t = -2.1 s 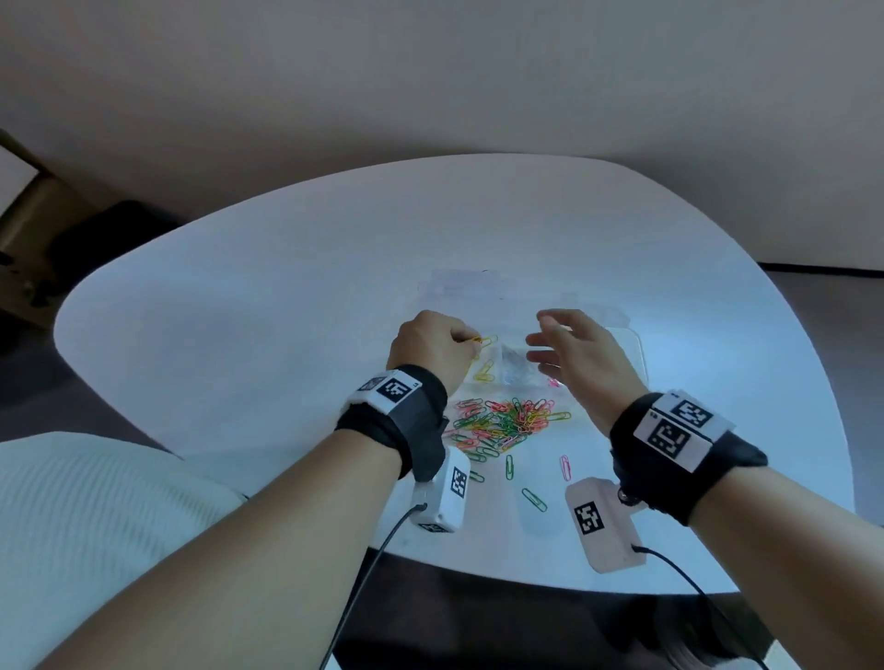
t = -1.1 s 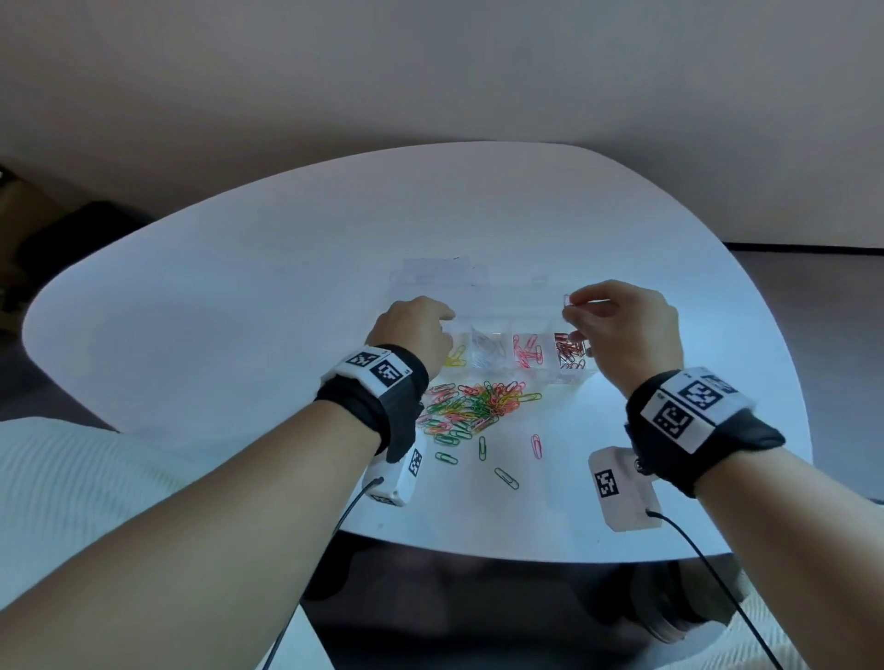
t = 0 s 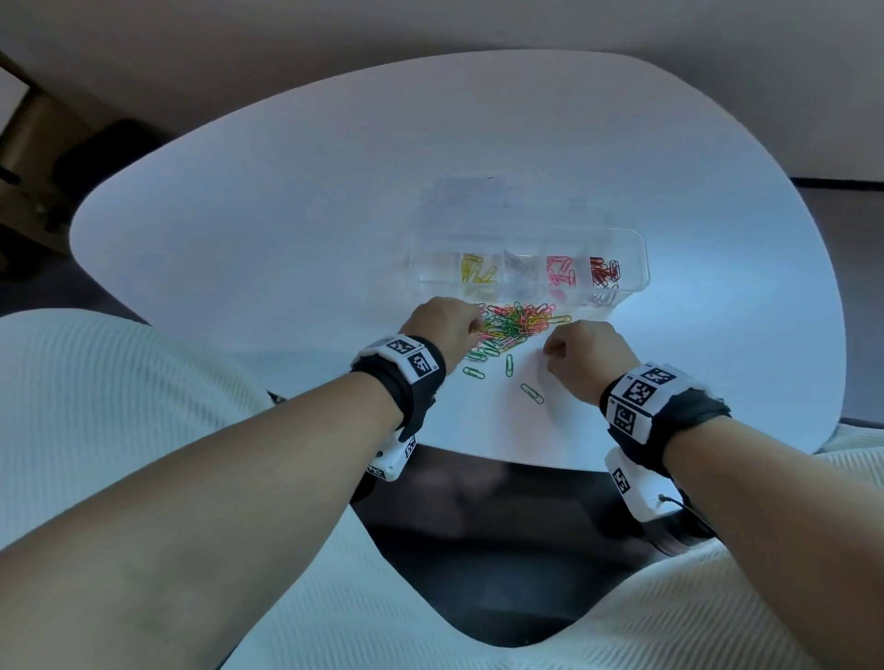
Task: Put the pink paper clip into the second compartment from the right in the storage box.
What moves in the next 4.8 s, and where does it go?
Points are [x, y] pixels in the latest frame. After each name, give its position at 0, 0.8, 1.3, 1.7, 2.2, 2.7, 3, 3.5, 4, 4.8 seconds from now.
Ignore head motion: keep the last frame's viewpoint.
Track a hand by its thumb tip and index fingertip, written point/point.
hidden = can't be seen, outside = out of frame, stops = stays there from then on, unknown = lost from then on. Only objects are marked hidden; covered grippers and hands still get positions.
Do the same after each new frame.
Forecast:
left hand: [479, 333]/[476, 326] [478, 340]/[482, 337] [479, 334]/[486, 336] [487, 332]/[490, 333] [485, 329]/[489, 301] [476, 319]/[484, 315] [482, 302]/[491, 318] [450, 254]/[477, 275] [512, 237]/[540, 233] [527, 322]/[540, 330]
right hand: [555, 357]/[545, 354] [550, 346]/[533, 356] [529, 351]/[523, 344] [531, 350]/[540, 354] [552, 319]/[562, 334] [574, 306]/[598, 310] [574, 265]/[561, 294] [556, 312]/[523, 319] [558, 256]/[565, 238] [572, 331]/[545, 325]

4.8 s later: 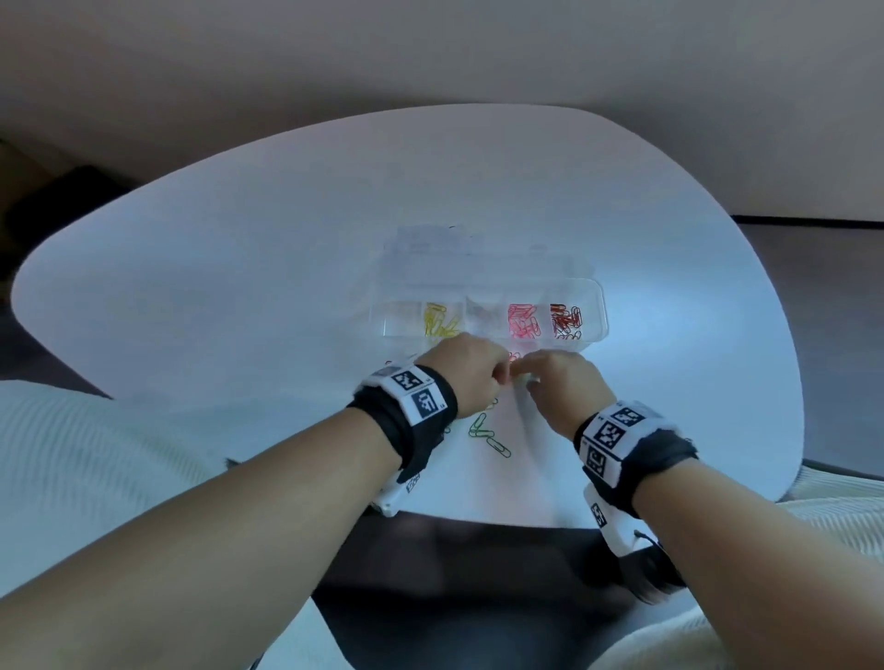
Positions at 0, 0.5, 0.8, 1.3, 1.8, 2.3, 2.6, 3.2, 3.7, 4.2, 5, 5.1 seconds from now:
left hand: [489, 374]/[503, 382] [493, 368]/[499, 363] [489, 372]/[490, 369] [511, 373]/[512, 370] [495, 381]/[481, 384] [491, 393]/[489, 386] [483, 394]/[488, 378] [457, 357]/[476, 348] [419, 343]/[423, 368] [425, 373]/[425, 378] [452, 319]/[454, 350] [438, 308]/[457, 326]
right hand: [536, 381]/[510, 374] [532, 388]/[523, 380] [535, 383]/[515, 365] [531, 365]/[518, 374] [503, 393]/[509, 396] [547, 395]/[552, 408] [550, 400]/[553, 417] [523, 368]/[512, 363] [502, 377]/[514, 376] [517, 388]/[525, 385] [522, 357]/[523, 374] [518, 353]/[519, 349]

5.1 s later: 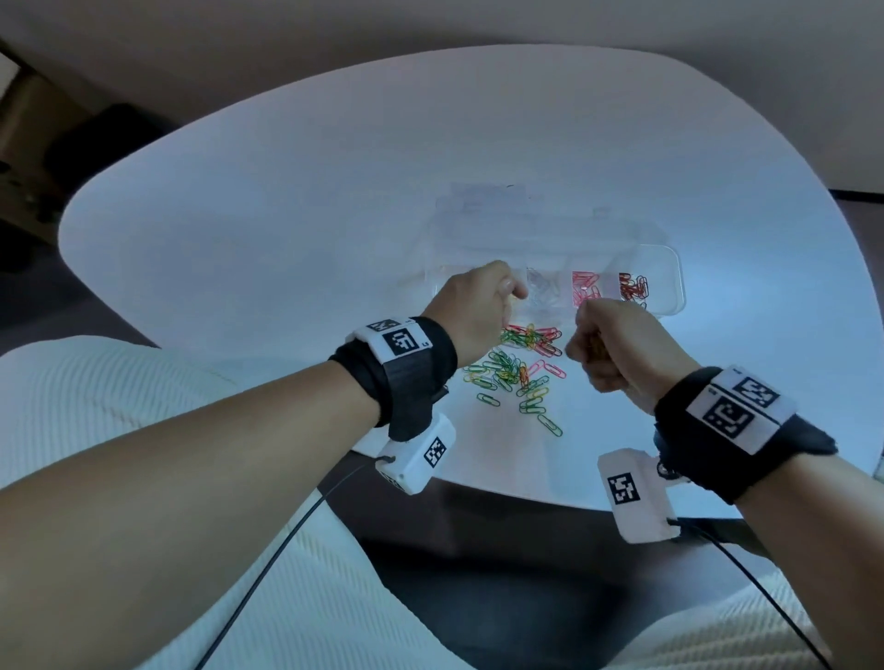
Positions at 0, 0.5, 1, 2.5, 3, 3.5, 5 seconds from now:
left hand: [503, 276]/[522, 297] [462, 232]/[486, 240] [491, 259]/[502, 261] [483, 351]/[488, 342] [473, 357]/[484, 350] [469, 359]/[484, 358] [494, 364]/[482, 369]
right hand: [588, 330]/[591, 326] [486, 195]/[492, 218] [611, 216]/[589, 227] [529, 366]/[519, 367] [553, 366]/[546, 382] [538, 358]/[535, 353] [532, 391]/[533, 386]

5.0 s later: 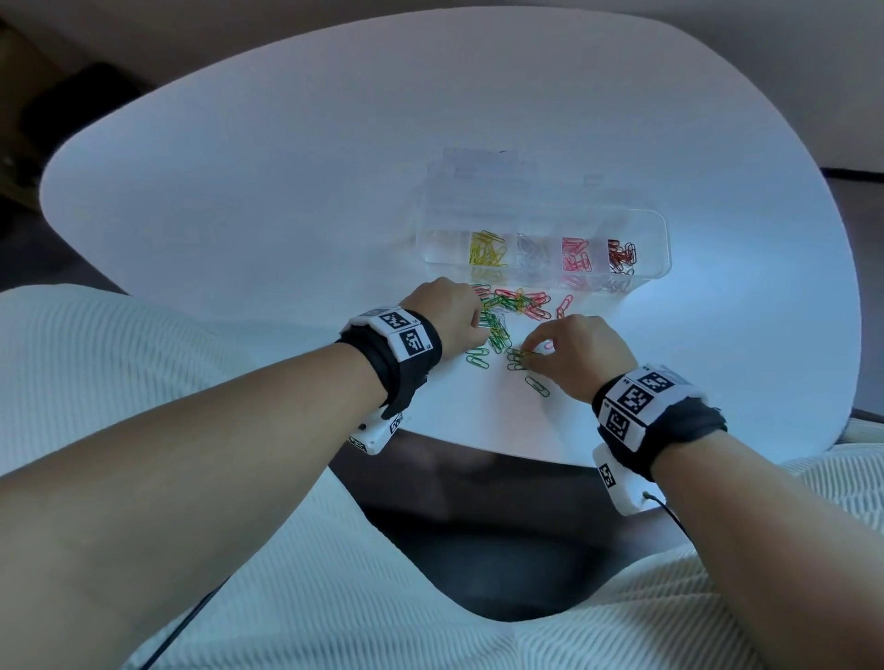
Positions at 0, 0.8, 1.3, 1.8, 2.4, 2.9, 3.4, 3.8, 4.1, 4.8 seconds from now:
bunch of yellow paper clips: hidden hidden hidden hidden hidden [559, 322] hidden hidden hidden [561, 278]
left hand: [483, 326]/[472, 332] [460, 343]/[465, 334] [471, 336]/[471, 341] [463, 335]/[472, 331] [457, 337]/[471, 327] [461, 310]/[461, 326] [485, 294]/[488, 293] [484, 309]/[483, 311] [488, 305]/[478, 307] [494, 312]/[494, 325]
right hand: [520, 353]/[521, 348] [538, 314]/[542, 343] [512, 340]/[517, 340] [513, 332]/[501, 326] [538, 309]/[541, 315] [551, 317]/[554, 319] [542, 319]/[535, 331] [542, 316]/[532, 331] [543, 314]/[532, 332] [578, 292]/[539, 281]

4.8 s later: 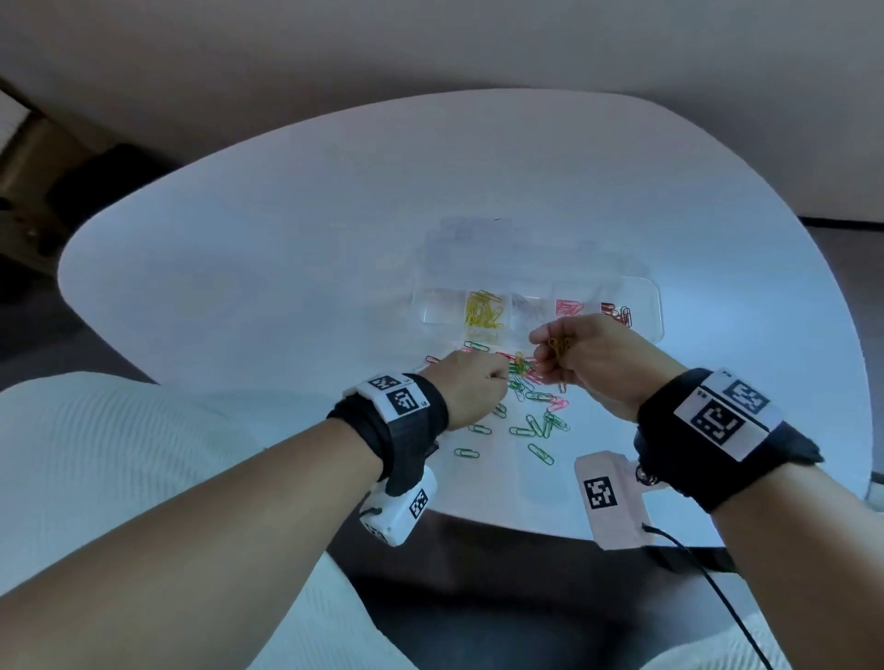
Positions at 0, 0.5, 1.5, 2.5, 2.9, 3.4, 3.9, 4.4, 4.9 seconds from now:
red paper clip: [571, 389] [571, 389] [571, 389] [571, 389] [571, 389] [571, 389] [570, 407] [583, 383] [609, 361]
left hand: [494, 380]/[493, 395] [463, 281]/[469, 294] [451, 353]/[468, 350] [519, 367]/[529, 358] [525, 365]/[536, 365] [527, 362]/[536, 348] [534, 361]/[534, 345] [516, 367]/[528, 366] [528, 379]/[536, 382]
right hand: [577, 360]/[537, 351] [503, 304]/[481, 293] [578, 402]/[562, 381] [580, 382]/[569, 379] [586, 382]/[572, 384] [602, 379]/[575, 374] [562, 403]/[564, 400] [579, 379]/[581, 385] [559, 402]/[559, 397]

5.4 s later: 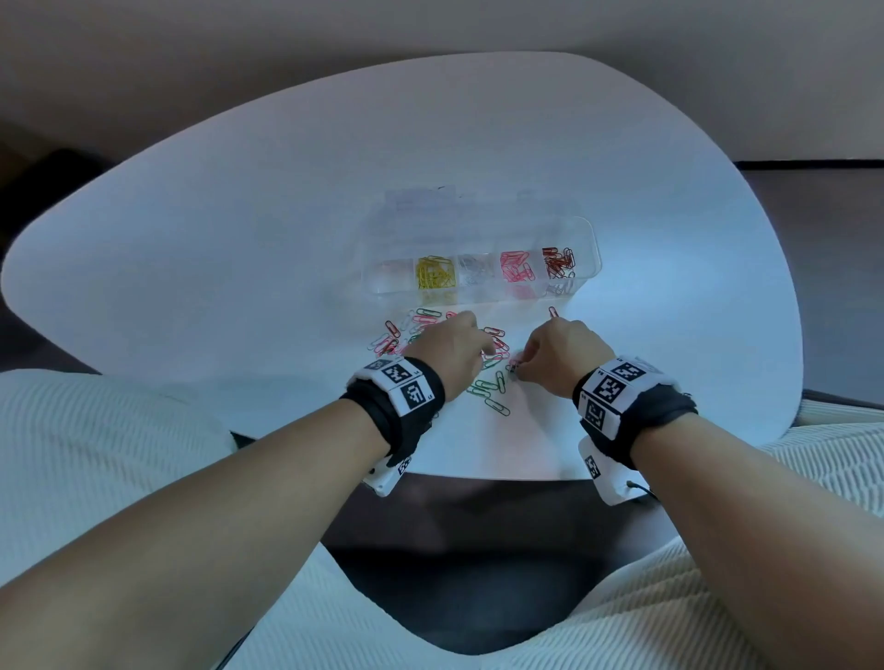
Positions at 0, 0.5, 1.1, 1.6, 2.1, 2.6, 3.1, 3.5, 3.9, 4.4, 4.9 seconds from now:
pink paper clip: hidden hidden hidden hidden hidden [498, 356] [503, 361] [517, 339] hidden hidden hidden
left hand: [480, 352]/[494, 348] [461, 331]/[485, 333] [474, 339]/[468, 340] [478, 332]/[455, 357] [474, 328]/[462, 334] [465, 326]/[471, 326] [488, 340]/[483, 332] [488, 339]/[479, 339] [486, 352]/[476, 349] [500, 321]/[494, 331] [512, 287]/[490, 293]
right hand: [514, 369]/[530, 368] [513, 367]/[532, 361] [514, 364]/[531, 358] [535, 340]/[539, 355] [563, 342]/[570, 331] [516, 348]/[510, 353] [502, 360]/[509, 360] [518, 341]/[523, 350] [529, 335]/[526, 353] [545, 323]/[552, 318] [537, 244]/[529, 249]

